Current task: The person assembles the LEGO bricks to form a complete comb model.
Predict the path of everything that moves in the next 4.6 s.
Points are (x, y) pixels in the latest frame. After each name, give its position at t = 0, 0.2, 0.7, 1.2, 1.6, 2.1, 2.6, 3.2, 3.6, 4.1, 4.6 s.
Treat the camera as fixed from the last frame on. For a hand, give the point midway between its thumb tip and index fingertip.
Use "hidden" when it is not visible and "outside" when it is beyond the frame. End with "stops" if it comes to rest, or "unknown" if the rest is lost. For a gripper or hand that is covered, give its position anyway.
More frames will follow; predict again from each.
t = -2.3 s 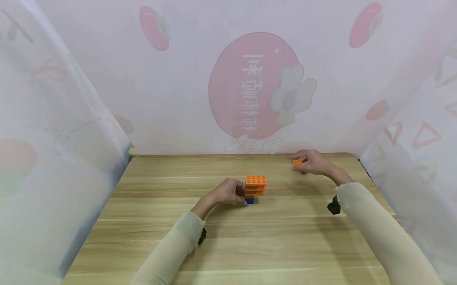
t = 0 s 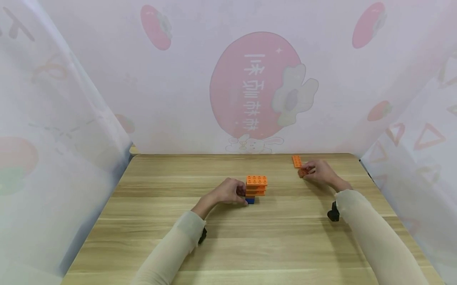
small brown LEGO brick: (303, 173) (301, 173) (297, 171) (293, 167) (287, 166) (278, 167) (269, 168) (258, 173) (254, 176) stops
right hand: (293, 173) (292, 173) (289, 171) (284, 168) (278, 167) (269, 168) (260, 169) (248, 174) (244, 177) stops

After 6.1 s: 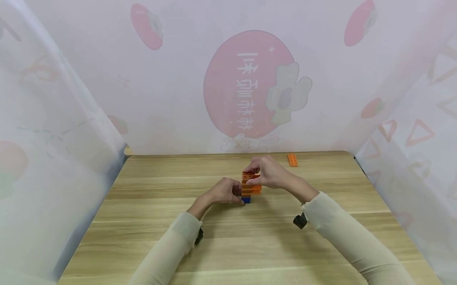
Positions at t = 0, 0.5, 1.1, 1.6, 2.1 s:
right hand: (236, 178) (236, 178) (237, 177) (252, 161) (268, 156)

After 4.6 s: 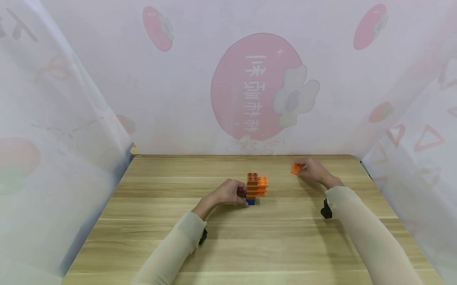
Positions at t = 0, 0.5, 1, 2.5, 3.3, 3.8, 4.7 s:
flat orange LEGO plate: (296, 169) (295, 170) (295, 171) (297, 171) (295, 166) (285, 166) (271, 168)
right hand: (287, 168) (285, 169) (285, 171) (285, 173) (280, 167) (270, 168) (256, 171)

